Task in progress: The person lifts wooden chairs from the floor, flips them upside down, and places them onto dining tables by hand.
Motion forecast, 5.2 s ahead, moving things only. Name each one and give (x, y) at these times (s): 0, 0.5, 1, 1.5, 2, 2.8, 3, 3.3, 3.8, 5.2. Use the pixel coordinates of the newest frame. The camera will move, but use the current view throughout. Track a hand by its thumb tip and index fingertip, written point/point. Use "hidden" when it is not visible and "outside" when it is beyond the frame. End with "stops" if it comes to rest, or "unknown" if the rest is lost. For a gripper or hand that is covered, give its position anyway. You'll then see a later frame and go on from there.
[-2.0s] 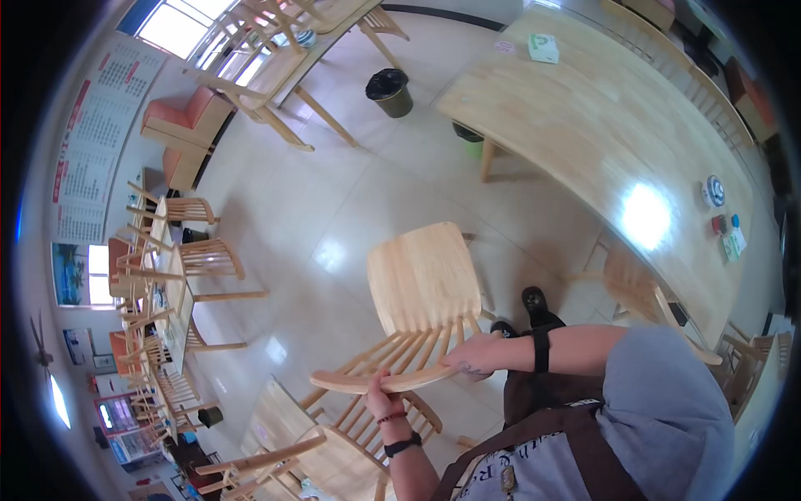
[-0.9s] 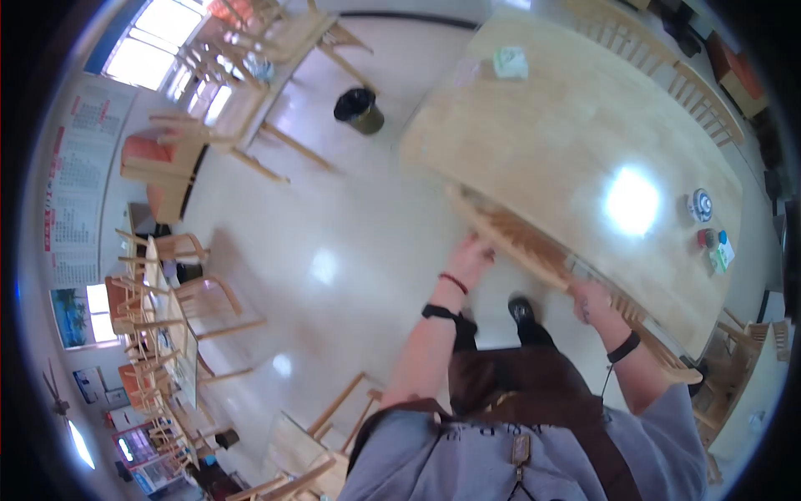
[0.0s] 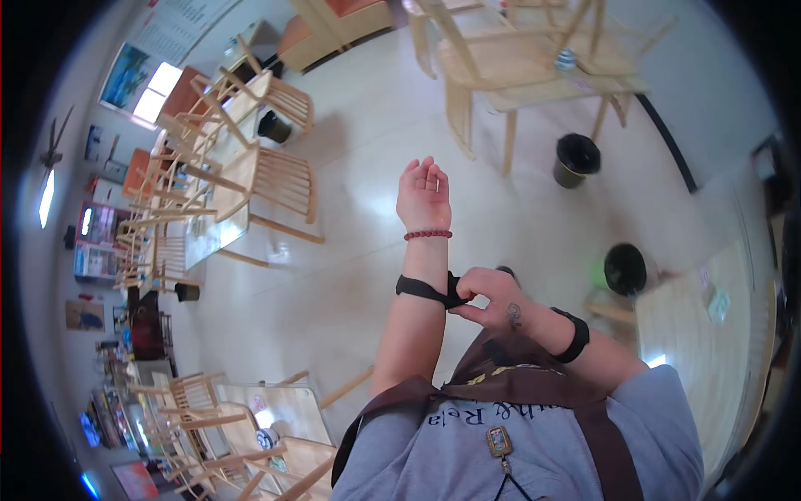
left hand: (418, 169)/(416, 162) (347, 73)/(349, 70) (365, 69)/(363, 60) (367, 79)/(370, 75) (389, 108)/(390, 110) (341, 35)/(344, 32) (330, 35)/(331, 34) (315, 34)/(320, 31) (274, 17)/(281, 9) (378, 88)/(383, 85)
right hand: (456, 313)/(466, 298) (395, 142)/(391, 125) (324, 106)/(318, 98) (318, 93)/(317, 96) (334, 71)/(332, 75) (340, 86)/(331, 83) (330, 83)/(329, 81) (340, 67)/(341, 64) (314, 86)/(306, 89) (431, 98)/(431, 95)

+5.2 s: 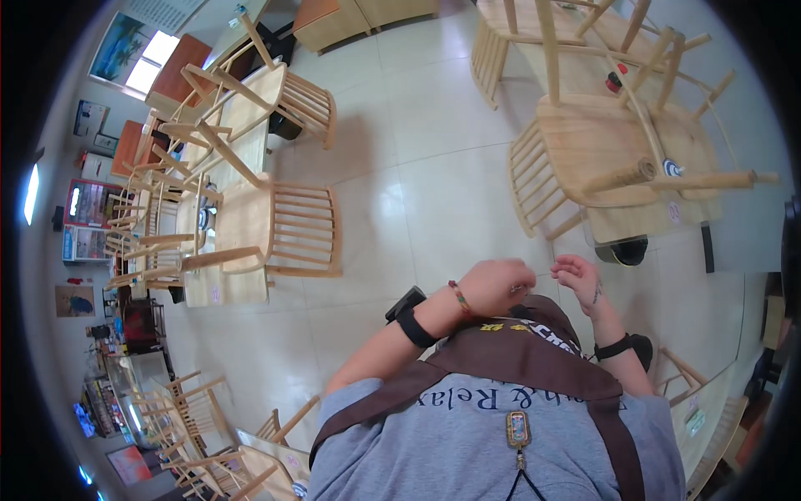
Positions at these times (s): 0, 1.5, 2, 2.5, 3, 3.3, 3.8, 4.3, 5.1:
left hand: (521, 290)/(528, 284) (474, 203)/(471, 195) (454, 272)/(462, 266) (480, 165)/(494, 152) (515, 193)/(517, 184) (508, 221)/(519, 211) (503, 214)/(521, 197) (504, 217)/(520, 201) (519, 270)/(525, 255)
right hand: (561, 275)/(557, 261) (503, 289)/(498, 269) (559, 279)/(558, 270) (451, 317)/(432, 276) (456, 314)/(439, 286) (460, 309)/(448, 284) (481, 299)/(471, 274) (454, 323)/(440, 314) (769, 287)/(758, 320)

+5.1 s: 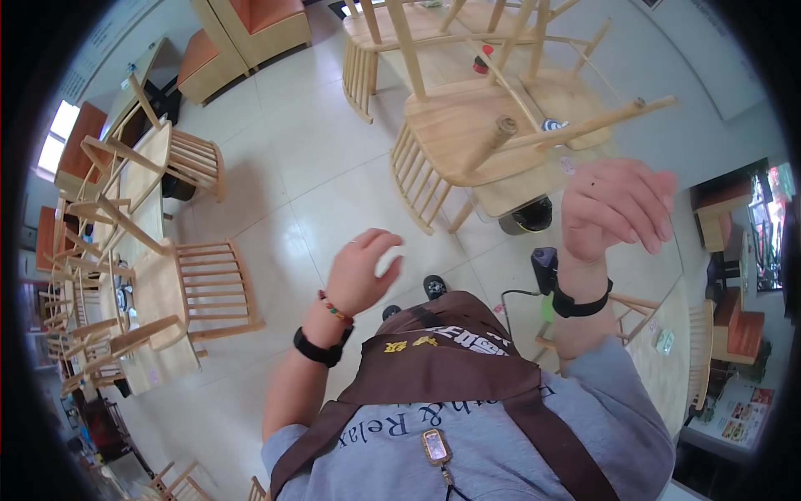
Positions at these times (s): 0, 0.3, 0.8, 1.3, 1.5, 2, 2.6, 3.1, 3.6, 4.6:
left hand: (398, 260)/(399, 243) (496, 299)/(509, 265) (456, 282)/(459, 257) (466, 290)/(479, 258) (481, 299)/(495, 271) (472, 287)/(485, 260) (470, 282)/(483, 263) (345, 252)/(343, 231) (70, 326)/(89, 207) (158, 39)/(195, 2)
right hand: (673, 171)/(672, 206) (592, 125)/(595, 145) (390, 228)/(381, 222) (361, 210)/(349, 201) (359, 241)/(349, 234) (358, 136)/(343, 101) (391, 149)/(390, 122) (447, 233)/(441, 222) (455, 250)/(452, 240) (460, 145)/(460, 122)

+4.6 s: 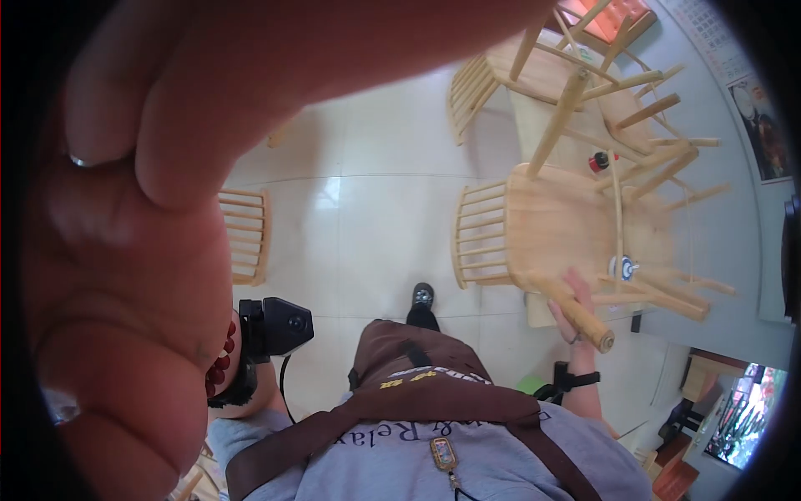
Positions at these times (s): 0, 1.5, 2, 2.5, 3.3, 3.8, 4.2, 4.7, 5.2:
wooden spindle-back chair: (553, 232) hidden (365, 285) (404, 258) (444, 213) (498, 203) (502, 220) (505, 167) (505, 167)

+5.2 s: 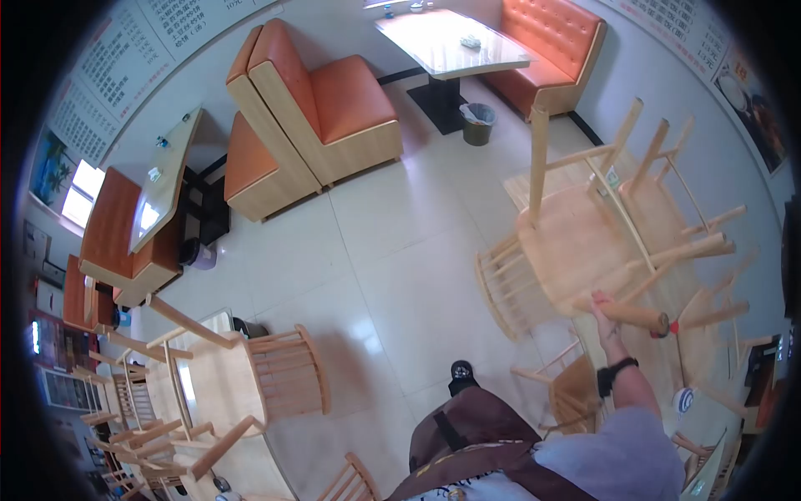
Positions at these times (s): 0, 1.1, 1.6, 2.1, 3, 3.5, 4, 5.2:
wooden spindle-back chair: (576, 250) (397, 364) (409, 360) (419, 358) (461, 330) (578, 335) (561, 314) (558, 294)
left hand: (406, 479)/(398, 469) (330, 460)/(318, 447) unknown
right hand: (590, 306)/(597, 295) (366, 367)/(369, 362) unknown

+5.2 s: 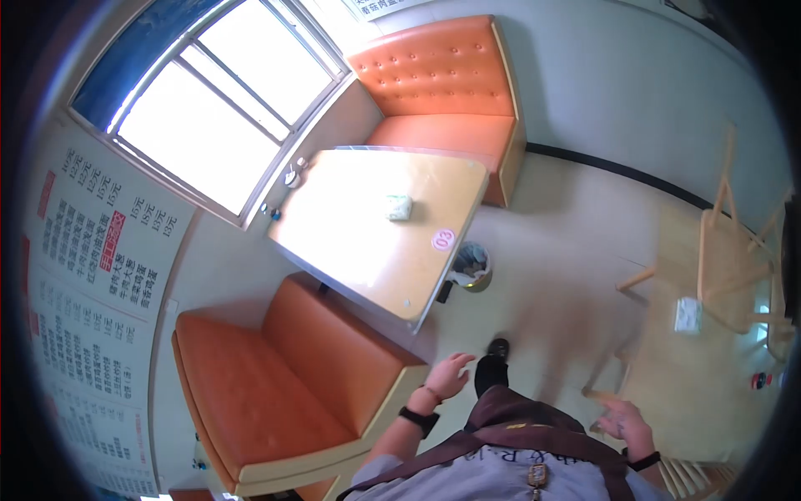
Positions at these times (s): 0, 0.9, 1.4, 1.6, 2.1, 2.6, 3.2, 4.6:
wooden spindle-back chair: (732, 263) (732, 263) (726, 249) (718, 220) (675, 169) (643, 165) (645, 176) (710, 206)
left hand: (467, 372)/(474, 358) (571, 139)/(577, 138) (615, 129)/(621, 132) (627, 120)/(634, 121) (621, 131)/(628, 121) (628, 129)/(628, 131) (621, 143)/(618, 144) (740, 163)/(747, 171)
right hand: (602, 417)/(608, 405) (712, 147)/(731, 145) (722, 149)/(725, 152) (714, 124)/(717, 125) (683, 66)/(687, 69) (691, 110)/(691, 114) (687, 147)/(687, 152) (710, 150)/(717, 158)

